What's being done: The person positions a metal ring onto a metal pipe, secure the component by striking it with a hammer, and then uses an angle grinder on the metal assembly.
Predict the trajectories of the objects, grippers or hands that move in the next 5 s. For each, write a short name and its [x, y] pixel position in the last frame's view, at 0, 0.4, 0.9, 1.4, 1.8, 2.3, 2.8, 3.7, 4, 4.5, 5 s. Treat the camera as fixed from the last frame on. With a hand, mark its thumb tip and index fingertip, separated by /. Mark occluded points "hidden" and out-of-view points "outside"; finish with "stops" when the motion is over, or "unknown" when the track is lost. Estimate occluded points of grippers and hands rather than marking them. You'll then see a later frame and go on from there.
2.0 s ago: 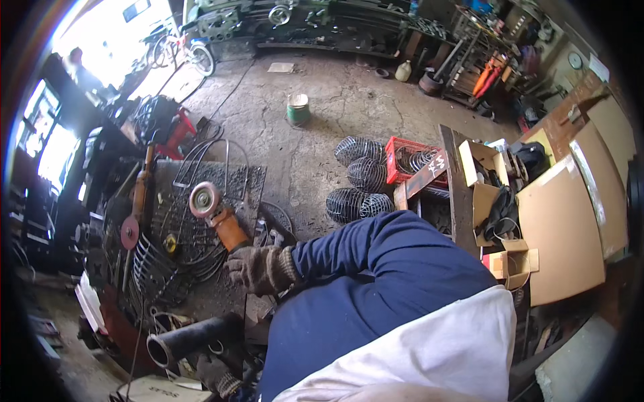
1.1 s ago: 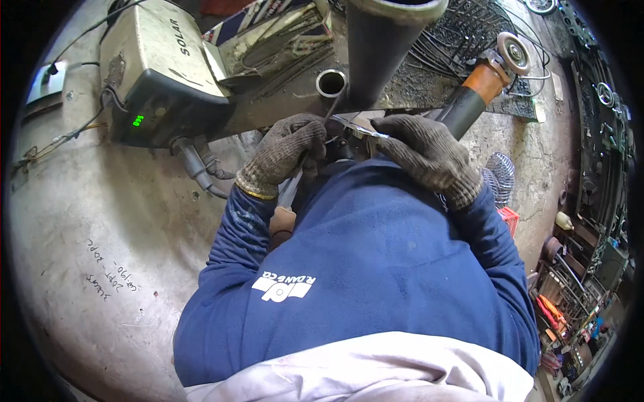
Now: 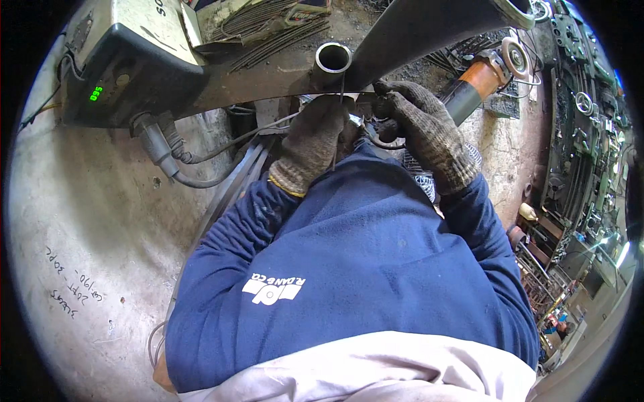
orange and black angle grinder: [479, 82] [479, 82] [479, 82] [476, 83] [470, 93] [520, 50] outside hidden hidden hidden hidden
thin metal rod: [339, 117] [351, 119] [337, 128] [341, 125] [337, 128] [350, 129] hidden hidden hidden hidden hidden
left hand: [342, 115]/[346, 100] [353, 89]/[350, 87] [354, 97]/[340, 88] [345, 82]/[342, 89] [336, 92]/[332, 89] [348, 80]/[349, 88] [336, 88]/[334, 86] [342, 89]/[340, 94] [343, 102]/[331, 90] [343, 118]/[331, 94] [334, 107]/[332, 96]
right hand: [391, 98]/[380, 93] [349, 141]/[353, 127] [373, 152]/[368, 133] [437, 94]/[426, 105] [429, 122]/[434, 112] [494, 117]/[488, 82] outside unknown

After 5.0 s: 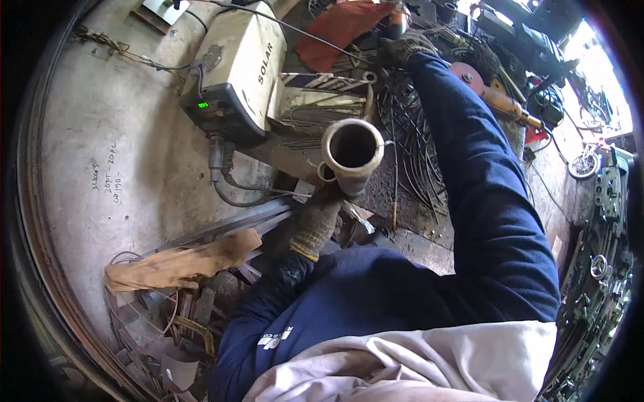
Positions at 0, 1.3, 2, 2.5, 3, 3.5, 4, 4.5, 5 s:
thin metal rod: hidden [333, 215] [341, 210] [327, 205] [332, 198] [335, 203] [339, 208] [343, 213] [344, 218]
left hand: [337, 205]/[340, 197] [340, 208]/[344, 201] [330, 173]/[334, 160] [345, 162]/[355, 157] [349, 159]/[356, 155] [350, 156]/[353, 152] [312, 150]/[316, 148] [331, 209]/[343, 193] [330, 214]/[351, 200]
right hand: outside [322, 229]/[322, 238] [323, 232]/[331, 237] [313, 228]/[319, 224] [319, 226]/[316, 209] [331, 202]/[321, 203] [330, 216]/[330, 212] [331, 226]/[338, 213] [338, 235]/[356, 216]

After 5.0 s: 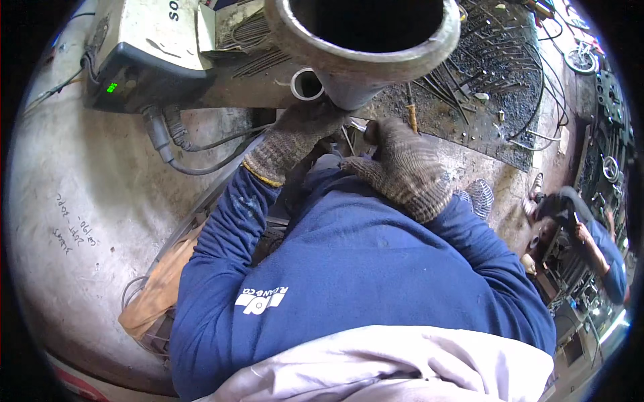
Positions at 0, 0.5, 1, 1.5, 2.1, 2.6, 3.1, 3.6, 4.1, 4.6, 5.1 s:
left hand: [327, 137]/[349, 112] [348, 128]/[352, 108] [342, 129]/[320, 89] [335, 126]/[325, 95] [354, 126]/[344, 94] [339, 116]/[328, 81] [372, 123]/[352, 93] [346, 107]/[327, 71] [352, 107]/[322, 75] [335, 104]/[293, 72] [344, 96]/[284, 55]
right hand: [347, 165]/[363, 131] [342, 144]/[347, 95] [361, 131]/[348, 88] [366, 141]/[403, 89] [382, 76]/[379, 54] [371, 78]/[384, 54] [402, 75]/[377, 46] [381, 55]/[355, 36] [376, 45]/[340, 34] [373, 37]/[338, 28] [368, 58]/[377, 36]

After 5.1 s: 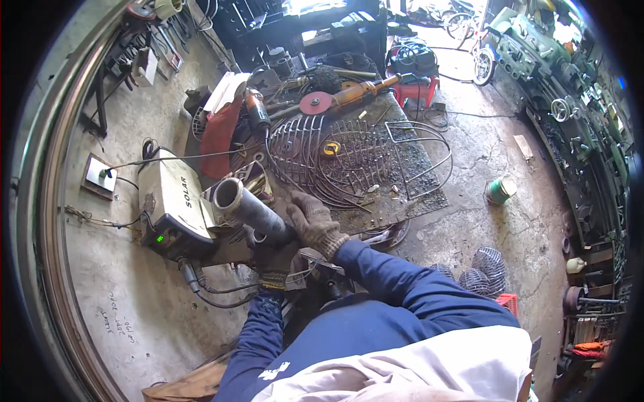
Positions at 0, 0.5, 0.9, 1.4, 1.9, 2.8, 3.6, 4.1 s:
left hand: [299, 240]/[256, 225] [286, 247]/[266, 243] [284, 243]/[288, 239] [289, 240]/[290, 234] [292, 241]/[291, 234] [301, 247]/[266, 222] [304, 250]/[273, 234] [297, 245]/[265, 224]
right hand: [291, 209]/[294, 194] [296, 226]/[296, 222] [302, 224]/[301, 217] [304, 224]/[304, 218] [304, 223]/[304, 219] [303, 219]/[304, 211] [292, 193]/[279, 196] [292, 212]/[295, 201]

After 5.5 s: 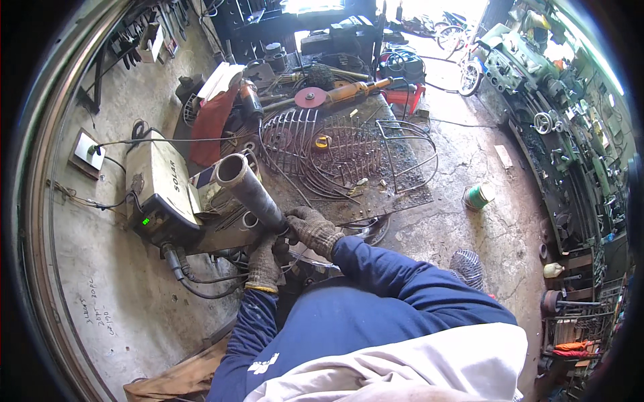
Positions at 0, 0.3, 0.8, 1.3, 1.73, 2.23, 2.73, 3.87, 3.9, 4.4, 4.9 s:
left hand: [274, 234]/[276, 230] [275, 234]/[276, 230] [273, 230]/[277, 228] [283, 239]/[284, 231] [278, 231]/[280, 227] [277, 232]/[282, 229] [286, 236]/[265, 231] [294, 236]/[265, 217] [295, 237]/[265, 218] [290, 231]/[258, 224] [291, 248]/[281, 236]
right hand: [288, 219]/[286, 220] [289, 219]/[285, 218] [289, 218]/[286, 217] [293, 215]/[291, 215] [293, 213]/[290, 214] [292, 215]/[290, 215] [293, 212]/[290, 213] [287, 178]/[270, 187] [286, 179]/[271, 188] [290, 206]/[292, 202] [288, 226]/[285, 218]

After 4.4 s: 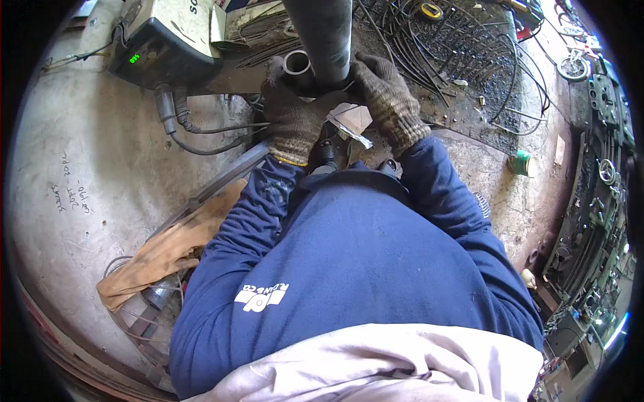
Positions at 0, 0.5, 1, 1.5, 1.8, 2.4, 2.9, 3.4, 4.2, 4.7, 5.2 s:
thin metal rod: [344, 87] [337, 109] [317, 102] [315, 90] [337, 106] [341, 92] [344, 93] [345, 91] [350, 87] hidden hidden
left hand: [342, 95]/[299, 71] [338, 120]/[329, 100] [314, 116]/[326, 111] [312, 102]/[324, 99] [314, 98]/[318, 91] [320, 90]/[322, 80] [325, 92]/[328, 84] [329, 92]/[329, 83] [339, 98]/[305, 53] [346, 99]/[302, 63] [339, 105]/[310, 68]
right hand: [356, 64]/[356, 59] [347, 90]/[344, 77] [353, 113]/[350, 108] [351, 96]/[347, 95] [351, 97]/[347, 93] [358, 79]/[356, 79] [358, 75]/[355, 76] [359, 74]/[356, 74] [390, 35]/[362, 31] [382, 19]/[341, 16] [351, 29]/[342, 22]

